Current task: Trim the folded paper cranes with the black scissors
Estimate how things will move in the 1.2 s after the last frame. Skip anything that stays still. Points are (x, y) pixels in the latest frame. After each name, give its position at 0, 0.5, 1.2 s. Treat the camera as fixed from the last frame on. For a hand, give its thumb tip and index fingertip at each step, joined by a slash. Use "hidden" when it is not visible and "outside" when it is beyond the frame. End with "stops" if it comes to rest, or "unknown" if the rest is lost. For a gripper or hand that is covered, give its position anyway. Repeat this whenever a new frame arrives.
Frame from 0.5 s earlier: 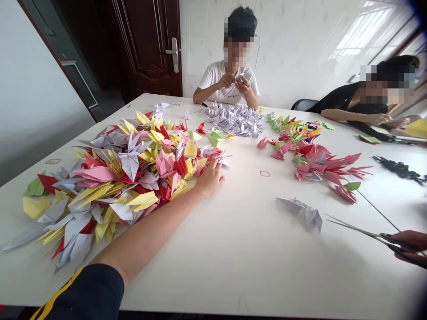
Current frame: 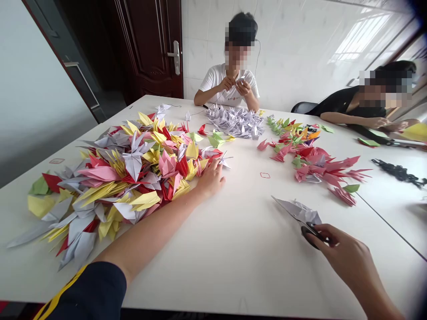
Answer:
black scissors: (306, 226) (277, 200) (242, 168)
lavender paper crane: (224, 162) (239, 168) (232, 173)
left hand: (223, 177)/(224, 164) (230, 179)/(238, 170) (225, 175)/(233, 174)

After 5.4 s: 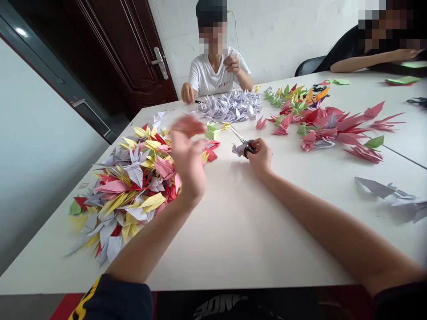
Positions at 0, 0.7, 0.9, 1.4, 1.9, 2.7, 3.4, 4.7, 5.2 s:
black scissors: (244, 143) (240, 146) (243, 144) (246, 149) (244, 158) (241, 161) (241, 160) (238, 161) (238, 162)
lavender paper crane: (238, 150) (235, 157) (231, 153) (226, 150) (219, 150) (221, 151) (221, 151) (216, 147) (215, 147)
left hand: (203, 134)/(196, 120) (236, 156)/(227, 148) (229, 154)/(226, 150) (222, 152)/(223, 151) (215, 153)/(217, 146) (218, 152)/(218, 151) (218, 151)/(219, 149) (214, 149)/(217, 145) (215, 149)/(218, 147)
right hand: (245, 150)/(252, 147) (239, 152)/(247, 149) (237, 150)/(247, 148) (242, 153)/(250, 155) (243, 163)/(254, 163) (241, 166)/(253, 167) (241, 165)/(253, 165) (236, 165)/(248, 173) (235, 165)/(248, 172)

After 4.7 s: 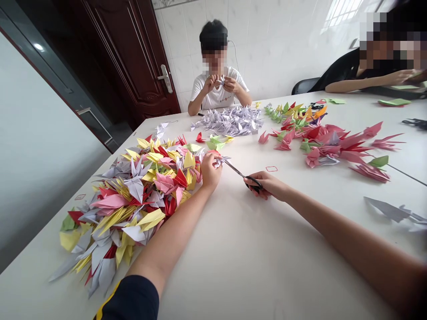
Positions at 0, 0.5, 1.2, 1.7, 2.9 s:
black scissors: (244, 177) (243, 178) (248, 173) (245, 175) (262, 166)
left hand: (218, 163)/(222, 159) (219, 163)/(223, 161) (221, 158)/(215, 160) (218, 156)/(215, 156) (213, 156)/(214, 159)
right hand: (242, 181)/(254, 190) (240, 181)/(254, 189) (246, 178)/(256, 182) (242, 182)/(257, 183) (258, 169)/(270, 174)

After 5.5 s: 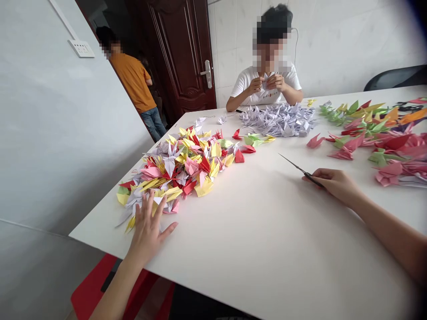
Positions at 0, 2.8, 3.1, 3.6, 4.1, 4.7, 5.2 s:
black scissors: (305, 173) (306, 170) (307, 165) (271, 164) (276, 162) stops
lavender paper crane: hidden (244, 164) (255, 170) (255, 173) (261, 171) stops
yellow paper crane: hidden (241, 154) (251, 162) (254, 163) hidden hidden hidden
left hand: (174, 221)/(166, 196) (238, 154)/(231, 156) (251, 163)/(242, 165) (253, 165)/(247, 168) (246, 165)/(234, 157) (258, 171)/(251, 162) (264, 180)/(257, 167)
right hand: (302, 175)/(307, 182) (304, 173)/(312, 178) (290, 178)/(299, 177) (257, 172)/(269, 171) (263, 170)/(275, 172) stops

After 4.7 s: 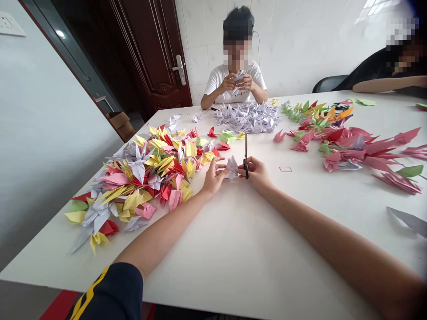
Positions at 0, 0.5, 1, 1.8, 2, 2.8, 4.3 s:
black scissors: (246, 160) (248, 160) (240, 165) (243, 161) (241, 162) (242, 163) (244, 170)
lavender paper crane: (232, 168) (233, 171) (231, 172) (229, 172) (230, 174) (231, 173) (216, 163)
left hand: (233, 169)/(225, 161) (238, 178)/(232, 166) (235, 173)/(229, 168) (232, 174)/(227, 168) (233, 174)/(228, 167) (232, 177)/(232, 174) (218, 168)/(218, 165)
right hand: (235, 171)/(246, 169) (237, 171)/(247, 169) (232, 178)/(242, 172) (235, 171)/(244, 166) (234, 173)/(243, 167) (234, 173)/(242, 170) (244, 175)/(252, 180)

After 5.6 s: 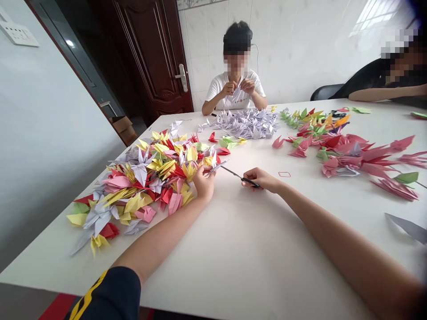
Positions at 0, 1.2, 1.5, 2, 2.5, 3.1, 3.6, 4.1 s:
left hand: (215, 171)/(213, 170) (206, 173)/(208, 171) (210, 172)/(209, 170) (215, 172)/(215, 166) (220, 170)/(215, 167) (211, 167)/(205, 164) (211, 167)/(203, 165) (210, 167)/(208, 160)
right hand: (240, 186)/(250, 186) (245, 187)/(252, 195) (244, 187)/(252, 193) (242, 185)/(252, 191) stops

